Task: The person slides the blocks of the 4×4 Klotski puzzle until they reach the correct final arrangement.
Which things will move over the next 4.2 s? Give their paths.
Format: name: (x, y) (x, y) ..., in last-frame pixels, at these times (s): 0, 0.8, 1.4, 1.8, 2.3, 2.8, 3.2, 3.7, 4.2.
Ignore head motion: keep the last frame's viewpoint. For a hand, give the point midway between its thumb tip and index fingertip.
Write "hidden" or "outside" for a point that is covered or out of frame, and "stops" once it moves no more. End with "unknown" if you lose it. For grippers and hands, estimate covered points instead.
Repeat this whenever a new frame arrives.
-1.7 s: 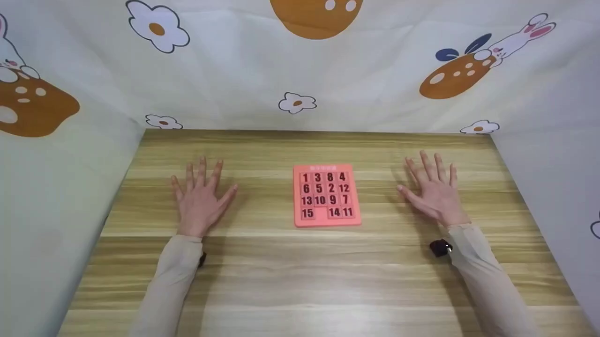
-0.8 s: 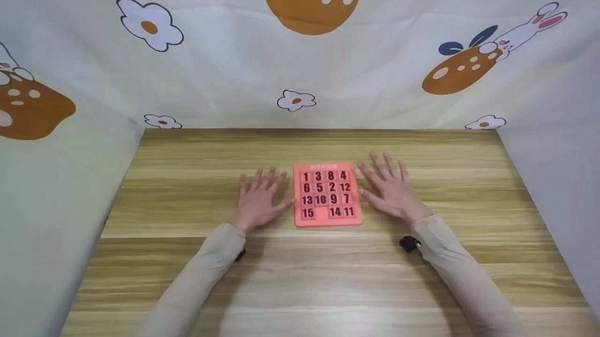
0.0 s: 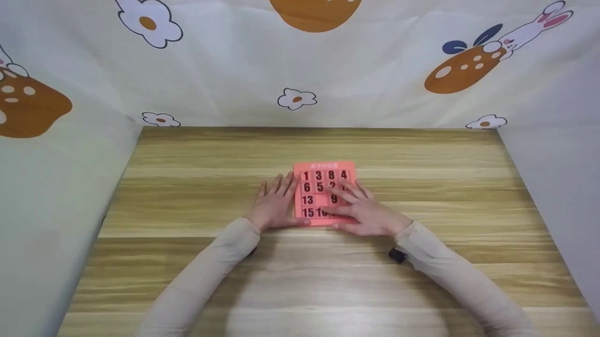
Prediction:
pink number 5 tile: (320, 187) (321, 199) stops
pink number 2 tile: (333, 186) (333, 186) (320, 188) (319, 188) (319, 188) (319, 188) (319, 185) (318, 175) (318, 175)
pink number 3 tile: (319, 175) (319, 175) (319, 175) (319, 175) (319, 176) (331, 175) stops
right hand: (323, 218) (321, 209) (321, 198) (327, 185) (317, 187) (327, 189) (320, 198) (322, 188) (339, 183)

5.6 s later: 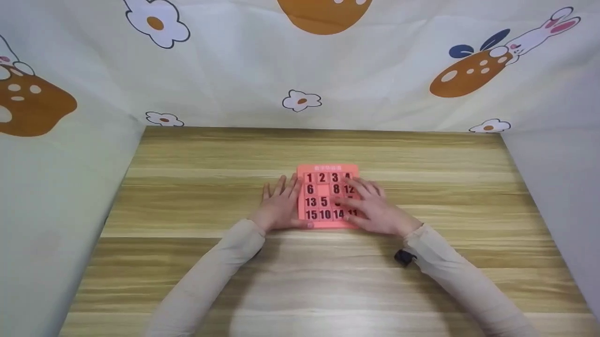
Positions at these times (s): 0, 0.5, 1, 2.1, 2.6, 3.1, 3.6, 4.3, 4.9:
pink number 5 tile: (323, 201) (322, 189) (322, 189) (315, 189) stops
pink number 13 tile: (310, 202) (310, 202) (324, 202) (324, 201) (324, 201) (323, 195) (323, 189) stops
pink number 6 tile: (310, 189) (310, 189) (310, 189) (310, 189) (310, 189) (310, 189) (312, 200) (324, 201) (324, 201)
pink number 15 tile: (311, 214) (311, 214) (311, 214) (311, 214) (311, 214) (311, 214) (311, 214) (311, 214) (311, 202)
right hand: (334, 210) (322, 203) (322, 211) (317, 203) (322, 204) (324, 207) (313, 211) (316, 224) (327, 222)

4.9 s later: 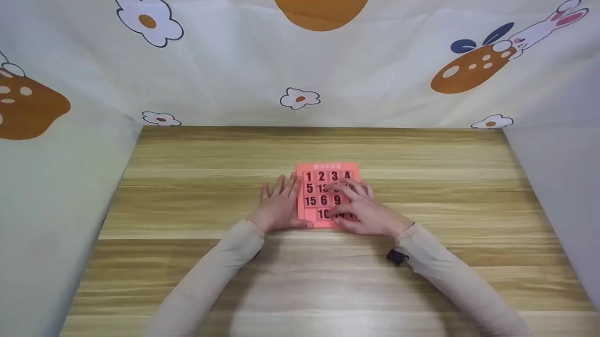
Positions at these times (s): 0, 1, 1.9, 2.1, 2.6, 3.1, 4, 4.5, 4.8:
pink number 10 tile: (323, 214) (311, 214) stops
pink number 8 tile: (337, 189) (337, 189) (337, 199) (338, 201) (338, 201) (338, 201) (331, 200) (336, 200) (338, 199)
pink number 13 tile: (322, 188) (322, 188) (322, 188) (323, 189) (336, 188) stops
pink number 6 tile: (323, 200) (323, 200) (323, 200) (323, 200) (324, 200) (323, 188) stops
pink number 14 tile: (339, 215) (325, 213) stops
right hand: (327, 222) (330, 219) (332, 202) (324, 199) (328, 208) (340, 194) (336, 212) (335, 211) (334, 217)

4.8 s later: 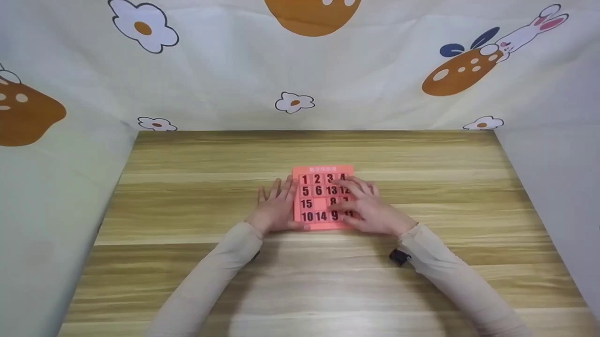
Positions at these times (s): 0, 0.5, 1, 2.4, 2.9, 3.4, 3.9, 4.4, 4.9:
pink number 8 tile: (333, 201) (333, 201) (333, 201) (334, 203) (346, 201) (346, 201) (346, 202) (338, 206) (338, 206)
pink number 9 tile: (335, 215) (335, 215) (321, 215) stops
pink number 11 tile: (349, 214) (349, 214) (349, 214) (349, 214) (334, 215) (333, 202) (333, 202) (333, 202) (346, 205)
pink number 7 tile: (346, 200) (346, 200) (346, 200) (346, 200) (346, 200) (348, 214) (335, 215) (335, 215) (333, 206)
right hand: (330, 218) (328, 217) (331, 224) (335, 211) (341, 217) (344, 218) (342, 212) (335, 212) (339, 217)

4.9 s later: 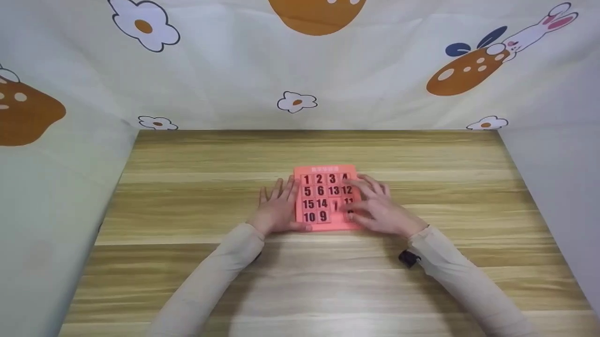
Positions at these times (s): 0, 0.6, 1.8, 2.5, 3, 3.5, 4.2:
pink number 11 tile: (349, 201) (349, 201) (349, 201) (349, 201) (349, 201) (352, 215) (337, 216)
pink number 7 tile: (336, 207) (335, 202) (335, 202) (335, 202) (333, 190) stops
pink number 12 tile: (347, 189) (347, 189) (349, 202) (349, 203) (349, 203) (349, 203) (350, 215)
right hand: (341, 218) (352, 215) (347, 205) (339, 208) (343, 212) (349, 217) (351, 217)

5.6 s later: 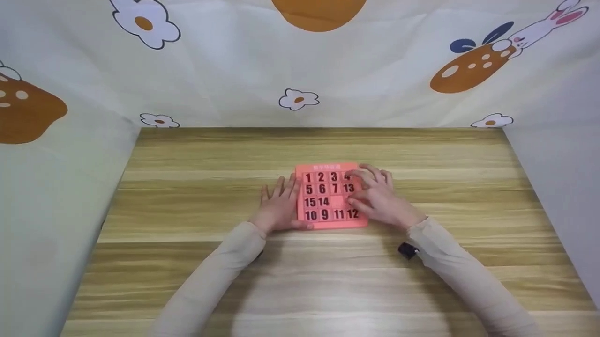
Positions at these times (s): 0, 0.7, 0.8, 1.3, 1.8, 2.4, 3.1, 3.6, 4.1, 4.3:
pink number 8 tile: (341, 209) (341, 209) (341, 209) (341, 209) (341, 209) (349, 201) (348, 188) (348, 188) (348, 188) hidden
pink number 13 tile: (349, 188) (349, 188) (349, 188) (349, 188) (348, 189) (335, 189) (335, 189) (336, 189) (337, 202) (337, 202)
pink number 6 tile: (322, 189) (322, 189) (323, 189) (324, 202) stops
pink number 14 tile: (323, 201) (323, 201) (323, 201) (323, 201) (323, 201) (323, 201) (343, 203) (350, 202) hidden hidden
pink number 7 tile: (335, 188) (335, 188) (335, 188) (335, 188) (322, 190) stops
right hand: (343, 206) (326, 203) (322, 200) (333, 202) (343, 192) (350, 210) (343, 211) (334, 199) (326, 202) (320, 201)

